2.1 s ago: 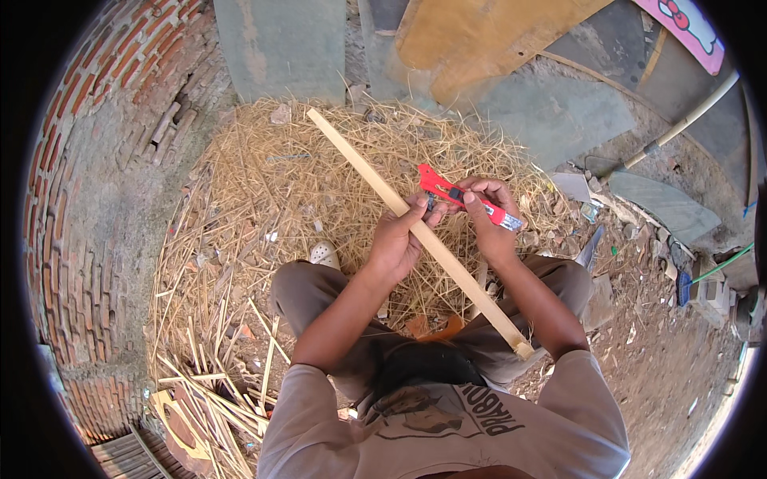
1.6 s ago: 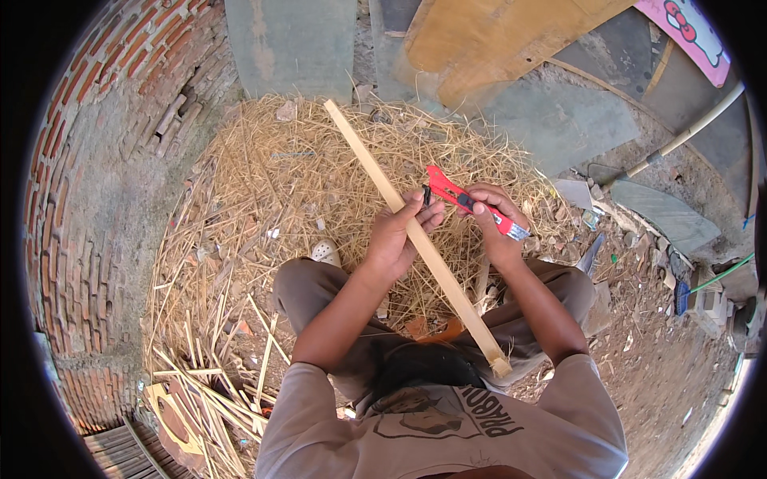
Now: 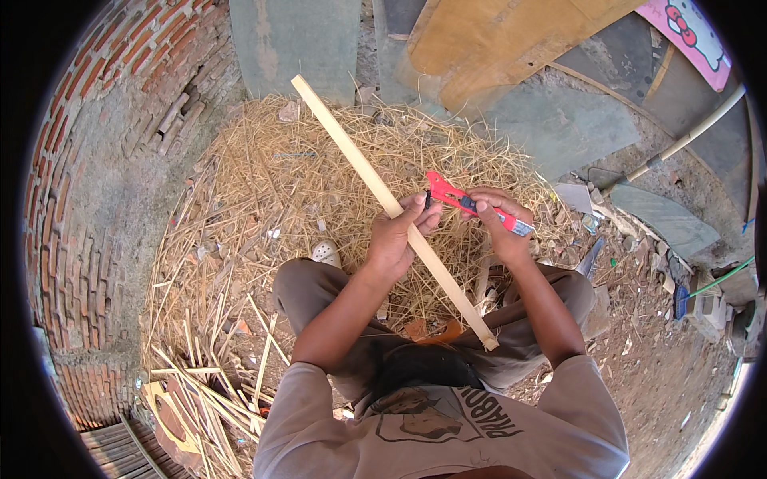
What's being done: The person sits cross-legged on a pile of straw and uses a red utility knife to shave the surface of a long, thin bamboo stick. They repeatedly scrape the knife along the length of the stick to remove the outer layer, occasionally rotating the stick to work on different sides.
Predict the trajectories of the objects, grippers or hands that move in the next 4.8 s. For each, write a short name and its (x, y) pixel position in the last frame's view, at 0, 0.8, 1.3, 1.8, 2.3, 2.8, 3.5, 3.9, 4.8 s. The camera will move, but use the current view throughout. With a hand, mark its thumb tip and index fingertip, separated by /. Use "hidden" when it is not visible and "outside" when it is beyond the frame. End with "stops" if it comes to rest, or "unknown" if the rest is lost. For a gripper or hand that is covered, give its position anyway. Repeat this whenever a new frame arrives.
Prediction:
long thin bamboo stick: (399, 216) (380, 204) (423, 233) (409, 218) (427, 220) (439, 222) (487, 201) (450, 202) (454, 247)
red utility knife: (478, 206) (471, 211) (502, 186) (487, 195) (508, 190) (502, 188) (545, 149) (476, 215) (509, 169)
left hand: (418, 197)/(422, 197) (415, 196)/(422, 194) (430, 203)/(440, 205) (412, 191)/(436, 210) (427, 206)/(446, 223) (433, 222)/(449, 235) (456, 224)/(480, 236) (436, 220)/(452, 224) (435, 285)/(446, 283)
right hand: (481, 203)/(473, 197) (476, 208)/(469, 203) (511, 177)/(498, 169) (488, 210)/(472, 178) (511, 205)/(491, 171) (502, 193)/(486, 179) (530, 132)/(523, 143) (461, 220)/(482, 220) (495, 168)/(515, 176)

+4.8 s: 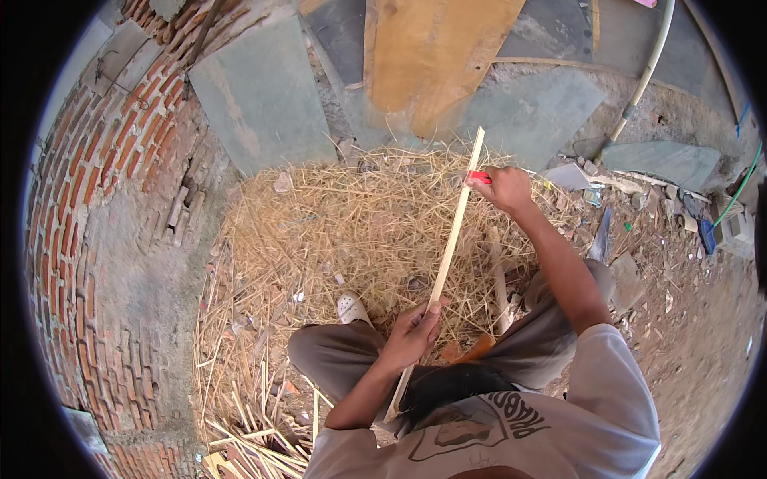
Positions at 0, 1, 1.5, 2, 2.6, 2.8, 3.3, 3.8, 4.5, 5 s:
long thin bamboo stick: (445, 268) (421, 267) (420, 271) (436, 301) (406, 300) (414, 295) (422, 299) (443, 315) (418, 302) (410, 300)
red utility knife: (482, 178) (441, 267) (442, 253) (468, 189) (445, 270) (440, 269) (455, 232) (491, 166) (450, 238) (441, 271)
left hand: (435, 307)/(448, 303) (417, 311)/(431, 299) (420, 320)/(431, 305) (426, 359)/(441, 343) (402, 346)/(416, 330) (411, 345)/(421, 328) (420, 357)/(425, 338) (432, 383)/(436, 363) (420, 359)/(415, 339) (420, 356)/(402, 336)
right hand: (467, 182)/(491, 182) (428, 288)/(457, 259) (426, 276)/(458, 245) (450, 198)/(477, 194) (428, 294)/(458, 268) (425, 294)/(454, 265) (434, 251)/(468, 236) (473, 165)/(500, 176) (429, 256)/(464, 242) (426, 296)/(459, 267)

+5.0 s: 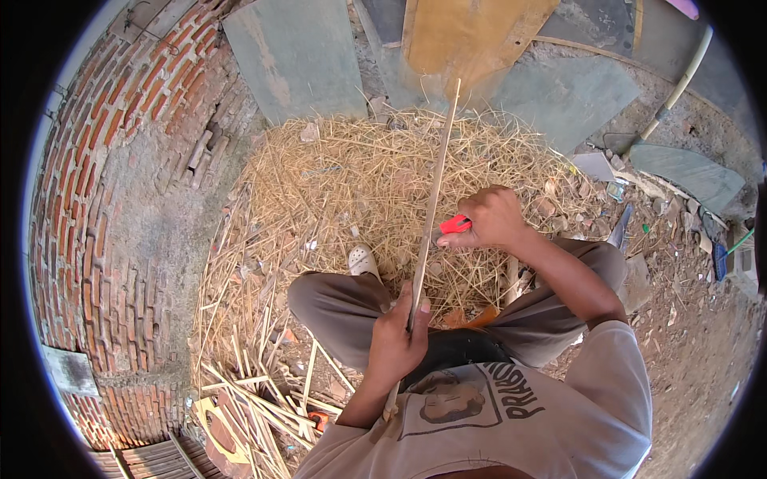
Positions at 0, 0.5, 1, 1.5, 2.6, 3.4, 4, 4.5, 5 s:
long thin bamboo stick: (424, 248) (446, 264) (420, 271) (428, 260) (442, 280) (423, 248) (435, 251) (468, 292) (413, 246)
red utility knife: (459, 224) (494, 157) (487, 180) (454, 233) (532, 136) (451, 256) (477, 168) (465, 208) (448, 257)
left hand: (426, 307)/(411, 284) (435, 331)/(431, 305) (405, 323)/(427, 312) (420, 320)/(435, 306) (420, 341)/(440, 346) (418, 315)/(425, 326) (434, 325)/(435, 333) (429, 358)/(427, 376) (409, 304)/(418, 326)
right hand: (441, 247)/(477, 223) (473, 161)/(504, 164) (465, 186)/(494, 189) (435, 252)/(470, 234) (510, 123)/(527, 150) (436, 281)/(471, 251) (462, 169)/(491, 168) (534, 91)/(546, 123) (432, 281)/(463, 249)

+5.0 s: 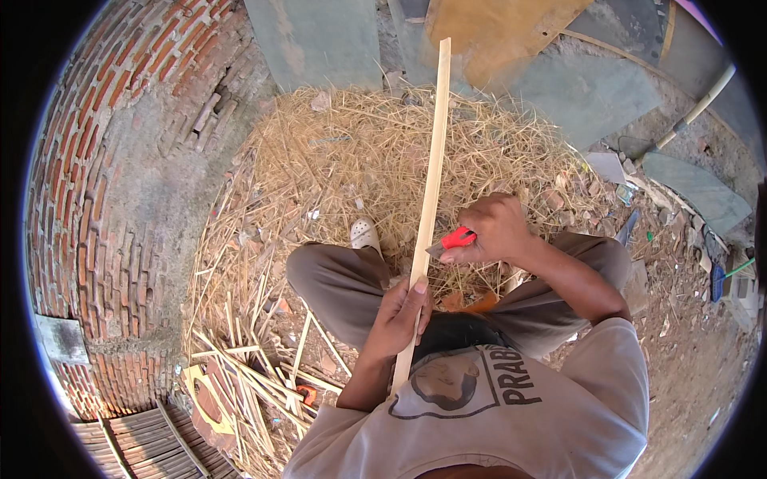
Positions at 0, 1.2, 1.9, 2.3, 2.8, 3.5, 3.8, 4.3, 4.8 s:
long thin bamboo stick: (428, 222) (500, 286) (432, 227) (439, 229) (456, 264) (435, 222) (441, 221) (460, 243) (483, 287)
red utility knife: (461, 237) hidden (464, 219) (485, 171) (563, 110) (465, 234) (483, 186) (529, 126) hidden
left hand: (419, 282)/(425, 306) (453, 342)/(451, 349) (430, 287)/(434, 301) (431, 292)/(436, 306) (426, 336)/(427, 346) (425, 290)/(433, 300) (431, 293)/(435, 308) (433, 328)/(435, 338) (427, 352)/(424, 364)
right hand: (443, 260)/(477, 231) (573, 81)/(577, 116) (446, 236)/(481, 218) (464, 186)/(497, 178) (542, 96)/(551, 126) (445, 248)/(478, 224) (459, 203)/(494, 190) (507, 123)/(533, 133) (575, 84)/(580, 122)

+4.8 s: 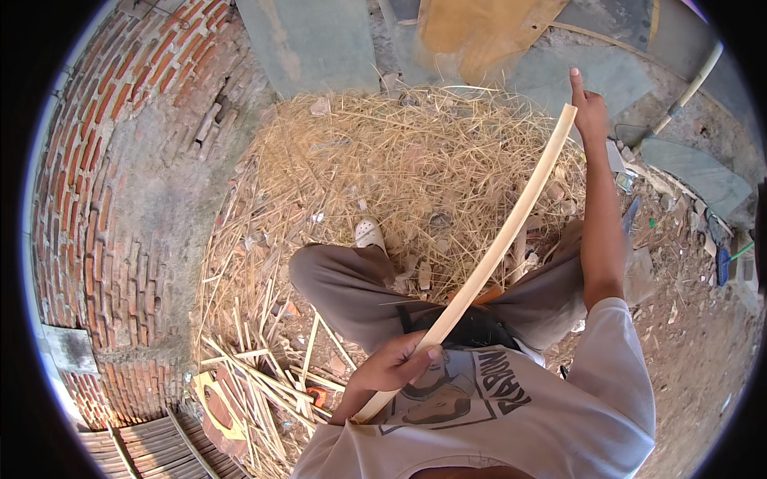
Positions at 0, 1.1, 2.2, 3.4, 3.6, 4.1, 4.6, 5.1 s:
long thin bamboo stick: (483, 273) (436, 218) (429, 222) (400, 240) (409, 227) (419, 228) (449, 248) (433, 244)
red utility knife: hidden (486, 169) (462, 206) (444, 200) (439, 227) (456, 176) (512, 100) (563, 96)
left hand: (431, 340)/(429, 353) (435, 291)/(434, 297) (422, 298)/(424, 303) (404, 298)/(406, 274) (411, 292)/(408, 264) (419, 298)/(414, 267) (431, 318)/(433, 288) (419, 318)/(420, 289)
right hand: (561, 72)/(570, 109) (460, 185)/(496, 172) (440, 226)/(470, 205) (427, 210)/(460, 204) (420, 250)/(452, 229) (437, 188)/(474, 179) (494, 100)/(522, 114) (538, 82)/(555, 114)

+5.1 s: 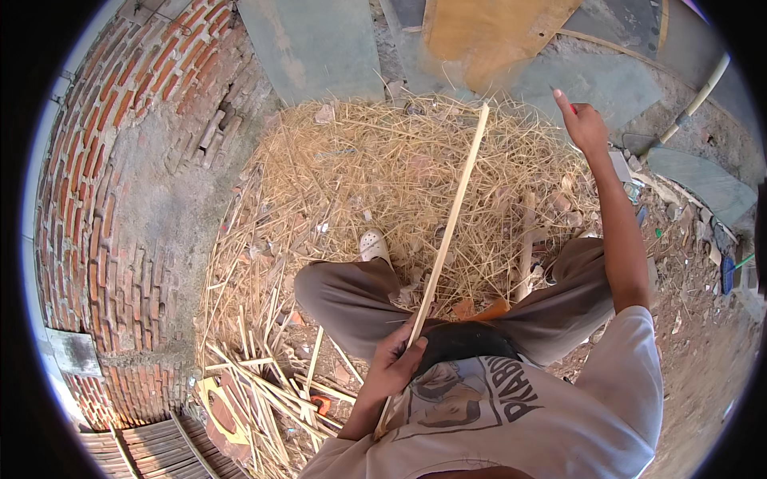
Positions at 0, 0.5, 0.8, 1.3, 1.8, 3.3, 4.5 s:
long thin bamboo stick: (439, 266) (431, 254) (432, 257) (451, 274) (424, 257) (425, 265) (463, 292)
red utility knife: (573, 109) (468, 214) (466, 225) (517, 128) (465, 230) (466, 238) (558, 113)
left hand: (423, 340)/(424, 311) (428, 315)/(421, 288) (429, 316)/(420, 285) (437, 345)/(432, 313) (421, 319)/(415, 292) (421, 332)/(418, 300) (437, 355)/(435, 323)
right hand: (548, 96)/(564, 127) (446, 245)/(482, 222) (447, 253)/(480, 228) (502, 123)/(531, 139) (449, 240)/(483, 226) (446, 254)/(477, 231) (529, 100)/(548, 130)

